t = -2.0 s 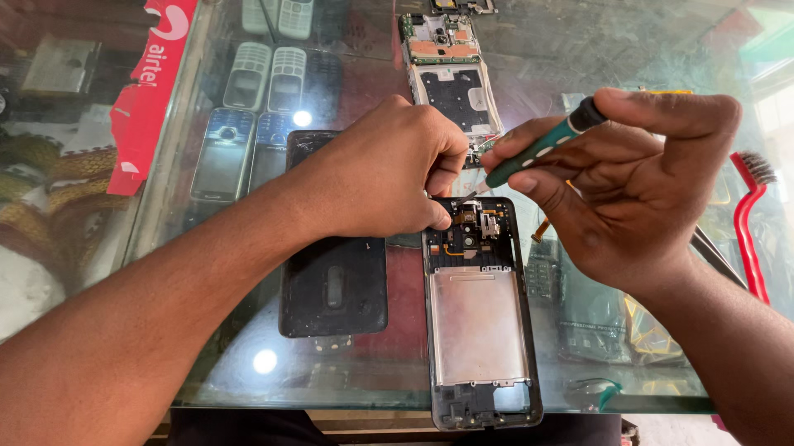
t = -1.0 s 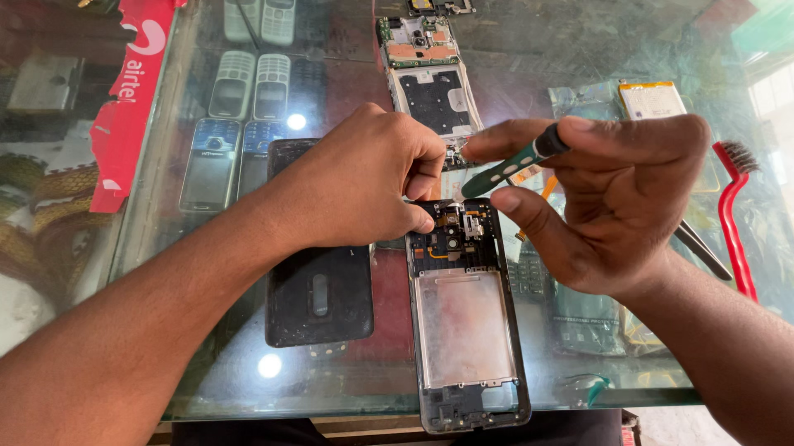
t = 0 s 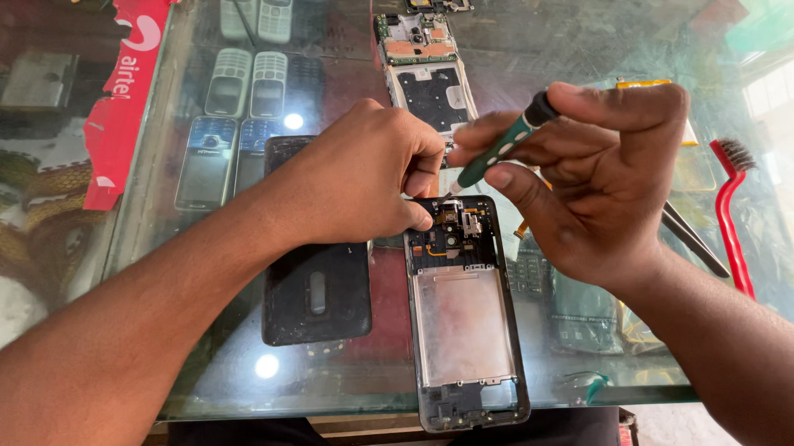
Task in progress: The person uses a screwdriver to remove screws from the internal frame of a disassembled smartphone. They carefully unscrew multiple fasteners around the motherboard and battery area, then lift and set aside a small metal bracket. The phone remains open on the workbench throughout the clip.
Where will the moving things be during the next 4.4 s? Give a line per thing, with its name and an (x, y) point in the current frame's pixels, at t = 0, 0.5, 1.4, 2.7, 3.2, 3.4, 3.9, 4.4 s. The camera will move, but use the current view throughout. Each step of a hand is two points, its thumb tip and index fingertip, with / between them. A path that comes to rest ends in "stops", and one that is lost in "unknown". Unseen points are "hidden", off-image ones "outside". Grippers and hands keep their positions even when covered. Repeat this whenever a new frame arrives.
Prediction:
green precision screwdriver: (496, 150) (483, 140) (499, 134) (472, 149) (485, 140) (476, 141) (490, 144) (478, 148)
left hand: (415, 216)/(393, 194) (414, 216)/(387, 189) (418, 220)/(402, 182) (420, 219)/(410, 172) stops
right hand: (493, 173)/(558, 101) (463, 180)/(543, 94) (469, 176)/(556, 73) (457, 190)/(528, 94) (452, 185)/(534, 91) (459, 188)/(523, 91) (455, 191)/(545, 92) (461, 191)/(527, 97)

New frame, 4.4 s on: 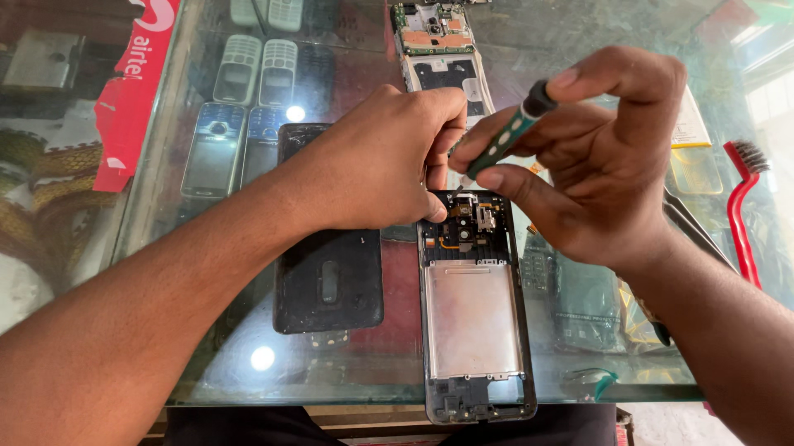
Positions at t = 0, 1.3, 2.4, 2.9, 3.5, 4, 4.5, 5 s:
green precision screwdriver: (504, 139) (556, 122) (550, 132) (536, 140) (529, 137) (568, 122) (528, 138) (516, 152)
right hand: (482, 184)/(560, 87) (536, 154)/(628, 59) (529, 159)/(617, 75) (518, 167)/(603, 86) (520, 167)/(603, 80) (533, 141)/(642, 59) (506, 161)/(586, 86) (490, 179)/(595, 113)

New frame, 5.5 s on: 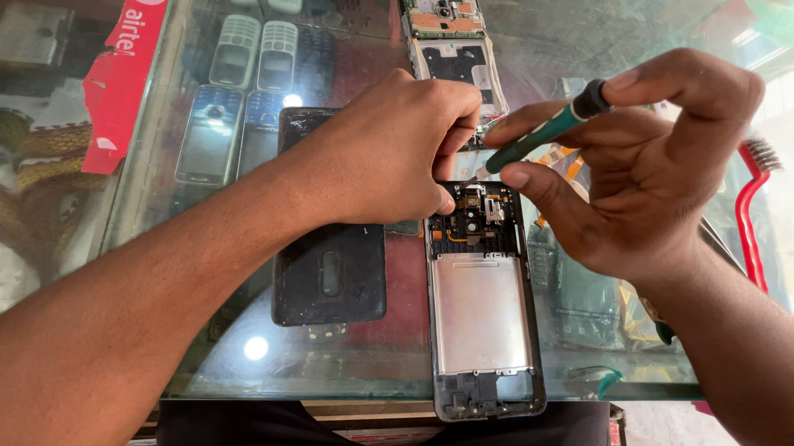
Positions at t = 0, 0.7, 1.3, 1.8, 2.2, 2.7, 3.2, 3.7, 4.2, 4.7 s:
green precision screwdriver: (537, 136) (544, 134) (551, 134) (611, 89) (592, 80) (592, 198) (592, 318) (527, 294) (522, 292) (517, 294)
black phone frame with silver battery bay: (483, 299) (483, 298) (484, 297) (482, 300) (481, 300) (489, 296) (506, 295) (504, 289) stops
left hand: (440, 195)/(437, 155) (437, 192)/(436, 157) (436, 196)/(433, 160) (436, 186)/(434, 177) (446, 175)/(455, 174) (436, 179)/(466, 175) (428, 186)/(471, 175) (425, 189)/(467, 179) stops
right hand: (514, 164)/(623, 87) (515, 169)/(630, 89) (525, 165)/(646, 78) (647, 79)/(633, 65) (638, 74)/(639, 63) (730, 211)/(730, 194) (611, 333)/(633, 325) (536, 319)/(556, 301) (530, 324)/(549, 307) (533, 317)/(552, 301)

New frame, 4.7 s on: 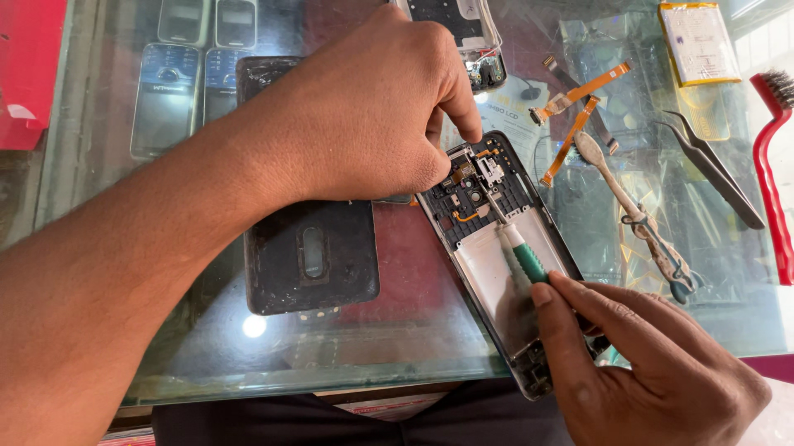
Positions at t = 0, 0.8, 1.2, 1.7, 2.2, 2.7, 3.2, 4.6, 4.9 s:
green precision screwdriver: (528, 263) (520, 263) (520, 260) (520, 259) (524, 255) (520, 264) (511, 265) (510, 261) (519, 259)
right hand: (547, 288)/(568, 269) (536, 284)/(559, 269) (539, 289)/(550, 258) (541, 278)/(556, 255) (542, 283)/(551, 264) (522, 278)/(540, 252) (514, 280)/(526, 260) (528, 272)/(538, 255) (521, 278)/(536, 258)

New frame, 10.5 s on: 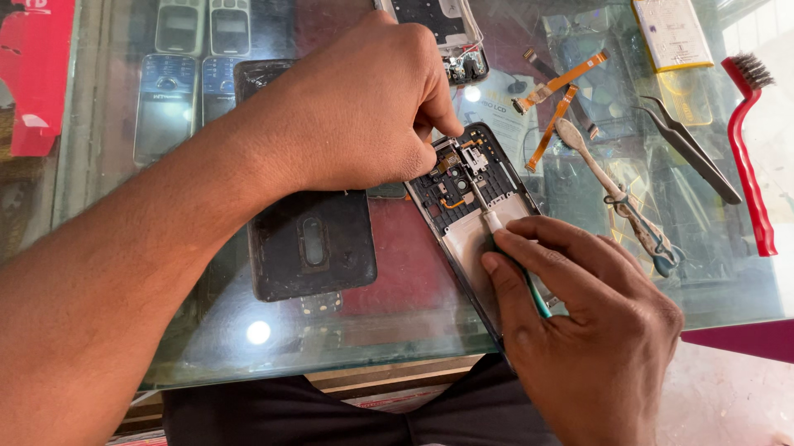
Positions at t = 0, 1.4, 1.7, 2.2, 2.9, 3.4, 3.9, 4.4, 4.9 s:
right hand: (499, 257)/(510, 233) (493, 256)/(505, 233) (492, 263)/(495, 241) (489, 259)/(506, 236) (505, 261)/(511, 238) (502, 258)/(511, 231) (513, 257)/(519, 237) (511, 254)/(514, 238) (502, 258)/(510, 235)

